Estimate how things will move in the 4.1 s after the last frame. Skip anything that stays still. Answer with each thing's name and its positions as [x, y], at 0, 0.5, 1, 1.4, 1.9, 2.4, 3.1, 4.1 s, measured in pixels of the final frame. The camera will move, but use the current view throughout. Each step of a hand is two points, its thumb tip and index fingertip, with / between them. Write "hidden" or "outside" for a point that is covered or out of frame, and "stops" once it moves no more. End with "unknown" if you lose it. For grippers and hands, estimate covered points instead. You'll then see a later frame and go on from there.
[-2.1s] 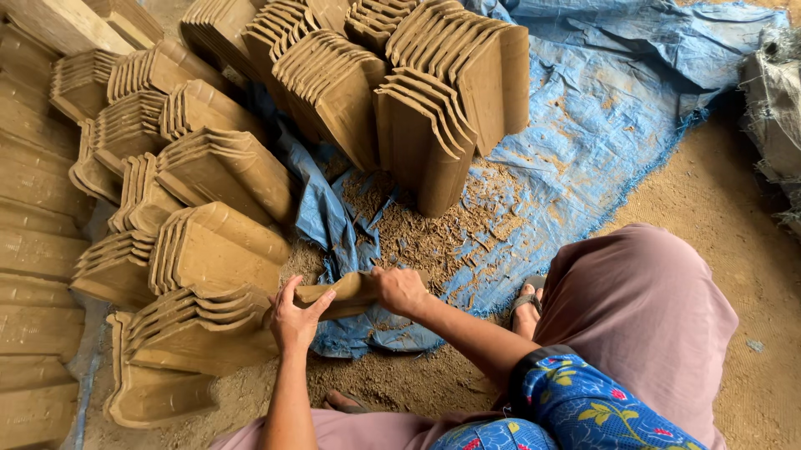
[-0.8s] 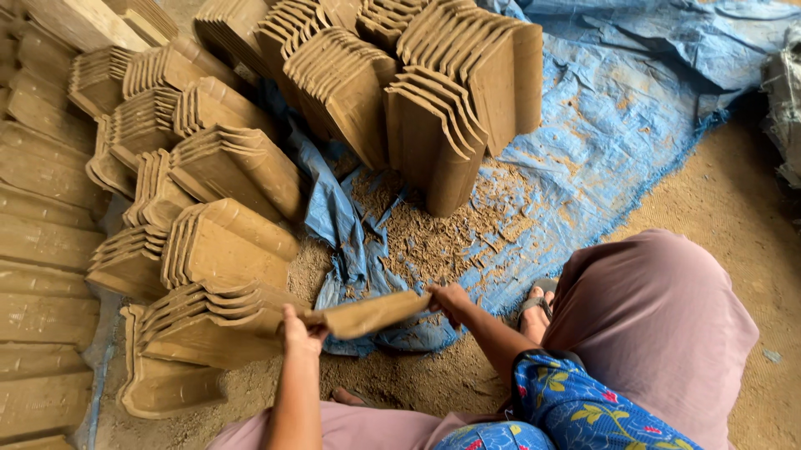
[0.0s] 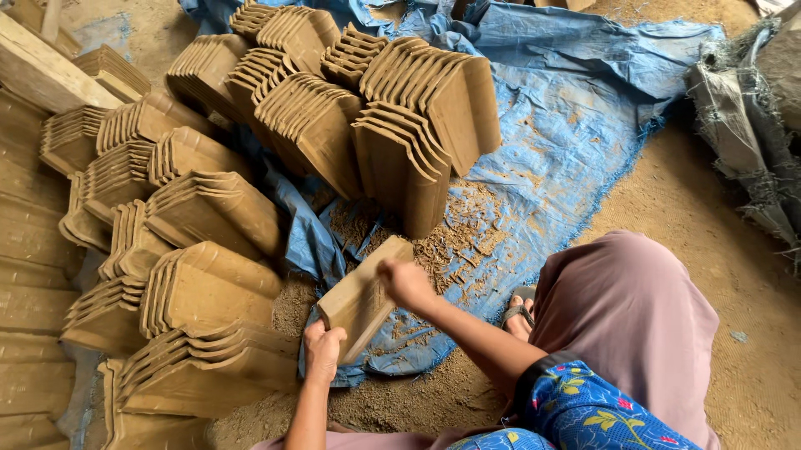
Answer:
small yellow-handled knife: [404, 304] [399, 294] [380, 270] [386, 265] [408, 252] [446, 251] [384, 284] [324, 301]
left hand: [344, 335]/[337, 336] [341, 338]/[348, 326] [338, 336]/[342, 329] [338, 337]/[341, 330] [336, 340]/[339, 335] [330, 342]/[331, 338] [333, 317]/[327, 333] [328, 316]/[329, 323]
right hand: [381, 266]/[377, 274] [370, 290]/[370, 291] [388, 272]/[386, 274] [398, 266]/[393, 267] [422, 253]/[414, 253] [451, 249]/[450, 266] [348, 296]/[354, 291] [337, 308]/[336, 304]

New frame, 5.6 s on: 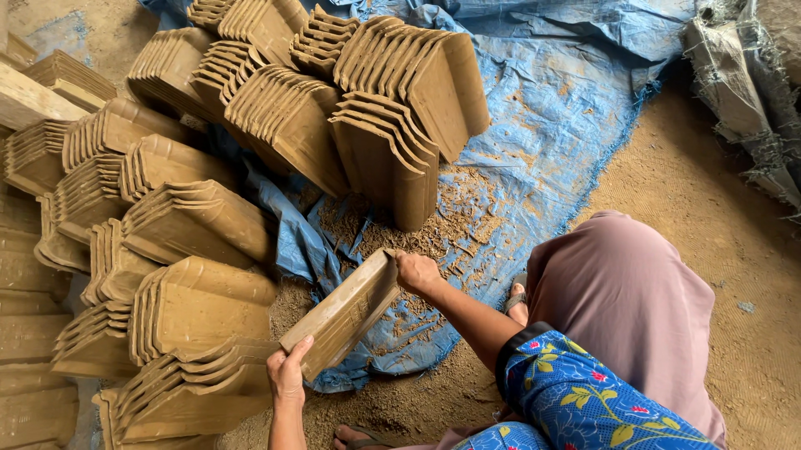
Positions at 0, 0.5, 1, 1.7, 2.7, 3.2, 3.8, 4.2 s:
clay roof tile: [345, 315] [345, 315] [336, 324] [372, 297] [378, 306] stops
small yellow-handled knife: [394, 254] [419, 259] [398, 262] [384, 291] [373, 302] [387, 261] [380, 258] [384, 246]
left hand: [311, 339]/[308, 339] [307, 341]/[304, 339] [272, 337]/[269, 366] [336, 337]/[337, 319] [363, 318]/[356, 298] [365, 317]/[357, 297] [369, 319]/[362, 297] [374, 316]/[367, 295]
right hand: [408, 262]/[401, 266] [428, 263]/[428, 278] [393, 273]/[393, 273] [355, 312]/[344, 312] [392, 299]/[389, 301] [397, 262]/[405, 263] [391, 254]/[402, 263] [396, 246]/[403, 251]

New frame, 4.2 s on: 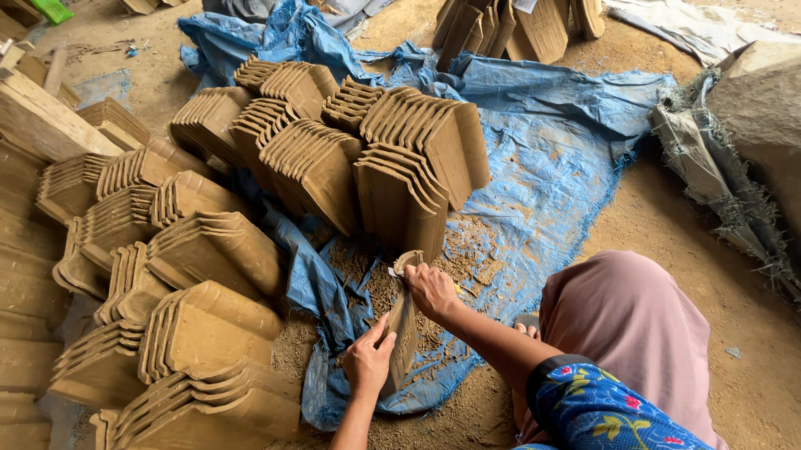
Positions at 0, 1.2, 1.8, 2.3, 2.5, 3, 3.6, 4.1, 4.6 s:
clay roof tile: [400, 325] [405, 323] [403, 321] [392, 327] [392, 328] [394, 328] [388, 335] [350, 311] [369, 334]
small yellow-handled knife: [400, 274] [410, 254] [428, 243] [379, 315] [386, 296] [384, 277] hidden hidden [382, 289]
left hand: [392, 334]/[385, 315] [401, 335]/[394, 313] [394, 334]/[387, 314] [373, 334]/[365, 321] [382, 334]/[371, 317] [382, 332]/[370, 316] [373, 331]/[375, 337] [281, 341]/[274, 338] [339, 359]/[345, 381]
right hand: [412, 274]/[418, 280] [425, 258]/[424, 262] [430, 255]/[424, 257] [386, 314]/[396, 314] [400, 292]/[404, 296] [397, 273]/[396, 275] [427, 329]/[421, 335] [404, 256]/[400, 260] [390, 293]/[378, 286]

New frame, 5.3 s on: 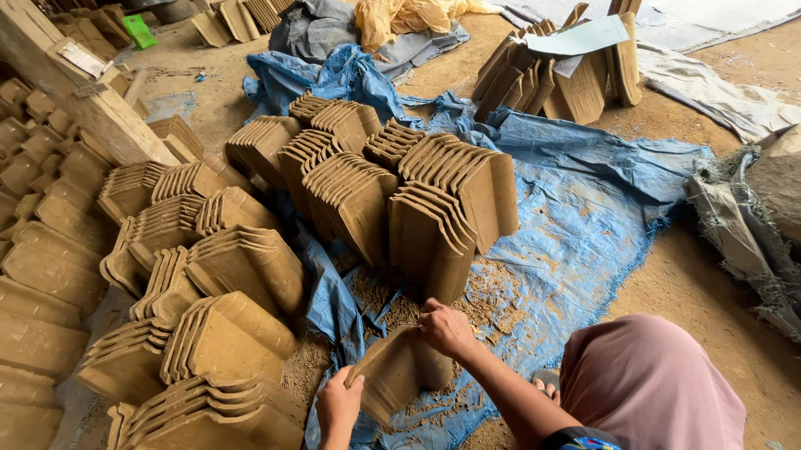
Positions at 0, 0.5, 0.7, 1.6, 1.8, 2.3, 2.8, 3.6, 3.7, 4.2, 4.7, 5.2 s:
clay roof tile: [400, 369] [395, 300] [402, 264] [418, 251] stops
clay roof tile: [223, 431] [223, 431] [223, 431] [223, 431] [223, 431] [223, 431] [207, 449] [231, 432] [263, 396] [388, 362] [411, 366] [409, 370]
small yellow-handled knife: [419, 321] [426, 287] [430, 271] [447, 254] [434, 258] [296, 420] [212, 430] [285, 377] [311, 342] [415, 308] [394, 335] [407, 333]
left hand: [359, 378]/[356, 369] [358, 277]/[365, 268] [367, 237]/[382, 229] [419, 248]/[412, 212] [388, 261]/[396, 259] [121, 442]/[121, 437] outside [169, 439]/[174, 423] [205, 407]/[199, 389] [350, 359]/[350, 349] [390, 359]/[382, 338] [391, 361]/[380, 340]
right hand: [410, 333]/[427, 334] [430, 288]/[436, 294] [434, 272]/[436, 272] [451, 259]/[447, 253] [427, 262]/[432, 253] [300, 425]/[301, 419] [223, 430]/[230, 419] [289, 377]/[289, 373] [317, 344]/[315, 340] [421, 315]/[422, 315] [407, 349]/[409, 348] [431, 347]/[422, 346]

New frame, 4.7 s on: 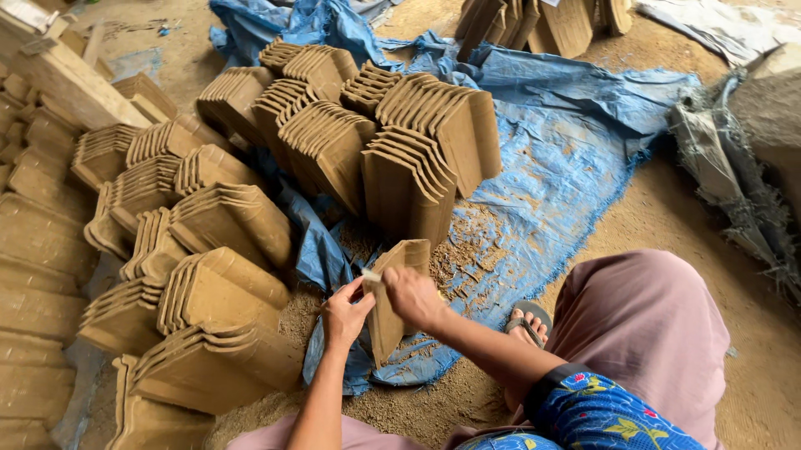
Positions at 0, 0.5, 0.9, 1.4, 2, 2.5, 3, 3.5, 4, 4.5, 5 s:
small yellow-handled knife: [376, 276] [389, 273] [396, 262] [407, 250] [413, 237] [401, 251] [388, 266] [426, 250] [424, 238] [416, 243] [403, 266]
left hand: [372, 297]/[363, 278] [373, 299]/[361, 281] [375, 303]/[362, 284] [383, 302]/[369, 285] [397, 300]/[381, 283] [397, 302]/[381, 284] [384, 303]/[370, 286] [385, 303]/[372, 286] [396, 300]/[380, 284] [387, 300]/[371, 284] [384, 300]/[371, 284]
right hand: [389, 288]/[392, 287] [412, 285]/[404, 284] [419, 274]/[411, 276] [427, 261]/[420, 264] [429, 250]/[425, 252] [420, 254]/[427, 259] [410, 266]/[412, 269] [444, 272]/[438, 270] [440, 255]/[435, 257] [418, 249]/[412, 267] [404, 269]/[401, 289]

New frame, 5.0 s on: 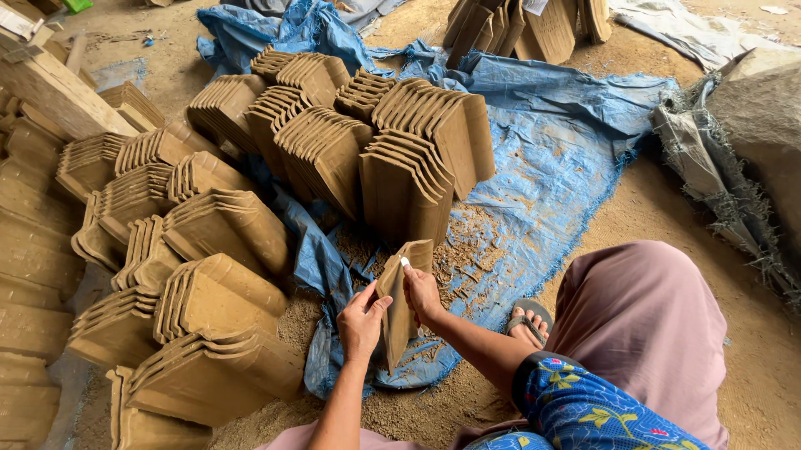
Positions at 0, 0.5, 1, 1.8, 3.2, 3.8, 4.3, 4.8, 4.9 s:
clay roof tile: [399, 306] [397, 308] [397, 310] [398, 306] [406, 317] [410, 313] [382, 316] [384, 313] [387, 307]
small yellow-handled knife: [405, 264] [374, 285] [375, 298] [428, 248] [419, 295] [419, 290] [419, 286] [419, 285] [433, 294]
left hand: [390, 297]/[376, 282] [377, 295]/[363, 280] [373, 303]/[365, 286] [377, 302]/[368, 286] [416, 302]/[399, 300] [416, 304]/[399, 303] [373, 306]/[371, 300] [360, 308]/[367, 302] [359, 306]/[365, 300]
right hand: [407, 267]/[405, 287] [376, 284]/[387, 307] [376, 298]/[394, 315] [446, 269]/[440, 264] [438, 305]/[428, 307] [450, 302]/[446, 303] [430, 297]/[429, 303] [437, 296]/[432, 299] [446, 296]/[445, 300]

